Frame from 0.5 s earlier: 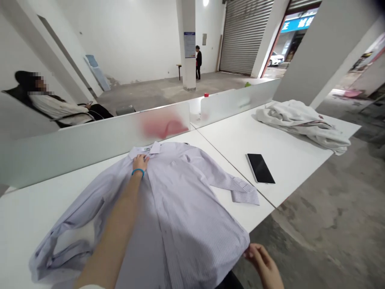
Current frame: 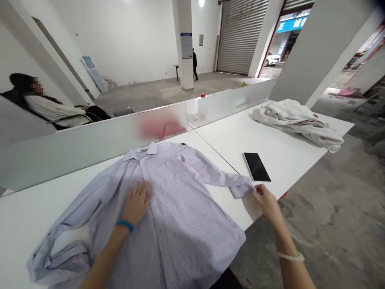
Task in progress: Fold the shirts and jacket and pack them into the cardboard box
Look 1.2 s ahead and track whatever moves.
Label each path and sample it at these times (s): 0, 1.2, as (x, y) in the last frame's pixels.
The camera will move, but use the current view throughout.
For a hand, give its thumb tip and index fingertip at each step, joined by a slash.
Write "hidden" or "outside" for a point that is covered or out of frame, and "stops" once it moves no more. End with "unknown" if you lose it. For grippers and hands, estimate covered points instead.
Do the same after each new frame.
left hand: (151, 193)/(149, 183) (171, 252)/(167, 226)
right hand: (250, 187)/(252, 187) (253, 152)/(249, 146)

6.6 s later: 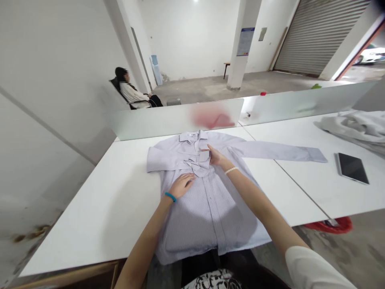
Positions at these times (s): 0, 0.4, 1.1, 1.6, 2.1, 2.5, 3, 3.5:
left hand: (195, 183)/(196, 177) (188, 168)/(186, 163) (169, 164)/(167, 166) (186, 167)/(186, 162) (193, 173)/(188, 165) (192, 173)/(188, 165) (218, 171)/(216, 162) (234, 173)/(232, 166)
right hand: (205, 146)/(200, 152) (205, 146)/(204, 137) (229, 161)/(228, 153) (229, 161)/(229, 154) (234, 161)/(232, 154) (244, 156)/(242, 150) (299, 156)/(306, 156) (293, 148)/(301, 144)

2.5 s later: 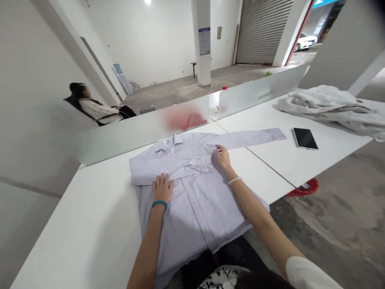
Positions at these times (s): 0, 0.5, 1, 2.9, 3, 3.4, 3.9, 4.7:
lavender striped button-up shirt: (188, 197) (188, 197) (191, 194) hidden (188, 186) (188, 182) (191, 193) (188, 193)
left hand: (172, 181)/(167, 174) (196, 173)/(193, 164) (211, 171)/(209, 163) (204, 157)/(201, 156) (200, 148)/(198, 148) (206, 152)/(204, 146) (137, 165)/(147, 158) (150, 174)/(146, 166)
right hand: (218, 151)/(216, 145) (264, 140)/(270, 138) (258, 134)/(263, 128) unknown

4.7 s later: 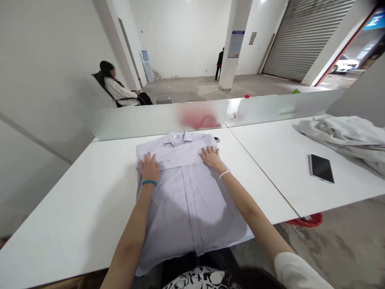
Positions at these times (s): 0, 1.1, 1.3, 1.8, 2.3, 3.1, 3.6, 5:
lavender striped button-up shirt: (185, 191) (186, 193) (187, 194) (189, 219) (182, 194) (182, 173) (185, 197) (191, 204)
left hand: (155, 164)/(154, 155) (134, 259)/(136, 255) (140, 260)/(141, 259) unknown
right hand: (202, 154)/(204, 148) (261, 238)/(256, 230) (255, 231)/(251, 226) (288, 269)/(275, 259) (239, 166)/(234, 170) (197, 164)/(199, 156) (204, 187)/(205, 175) (238, 218)/(238, 219)

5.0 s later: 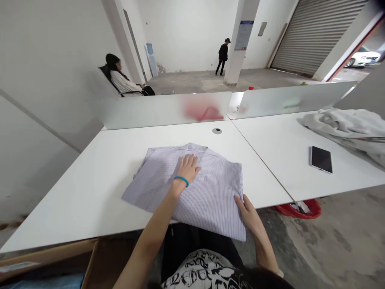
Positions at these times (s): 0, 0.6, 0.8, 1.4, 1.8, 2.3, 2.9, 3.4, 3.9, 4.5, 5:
lavender striped button-up shirt: (191, 186) (193, 188) (193, 189) (179, 176) (161, 175) (165, 175) (168, 180) (173, 183) (174, 185) (185, 197) (168, 206)
left hand: (200, 168)/(197, 158) (205, 161)/(201, 153) (199, 156)/(200, 151) (136, 167)/(145, 159) (109, 190)/(120, 184) (133, 191)/(133, 184) (136, 187)/(137, 185) (169, 165)/(166, 158) (161, 160)/(156, 156) (174, 163)/(171, 168) (148, 173)/(148, 175)
right hand: (235, 198)/(235, 200) (236, 200)/(234, 195) (236, 199)/(233, 194) (202, 157)/(199, 152) (129, 179)/(129, 176) (171, 217)/(163, 203) (199, 213)/(180, 205) (203, 213)/(185, 204) (212, 212)/(212, 197) (219, 218)/(213, 218) (201, 214)/(196, 212)

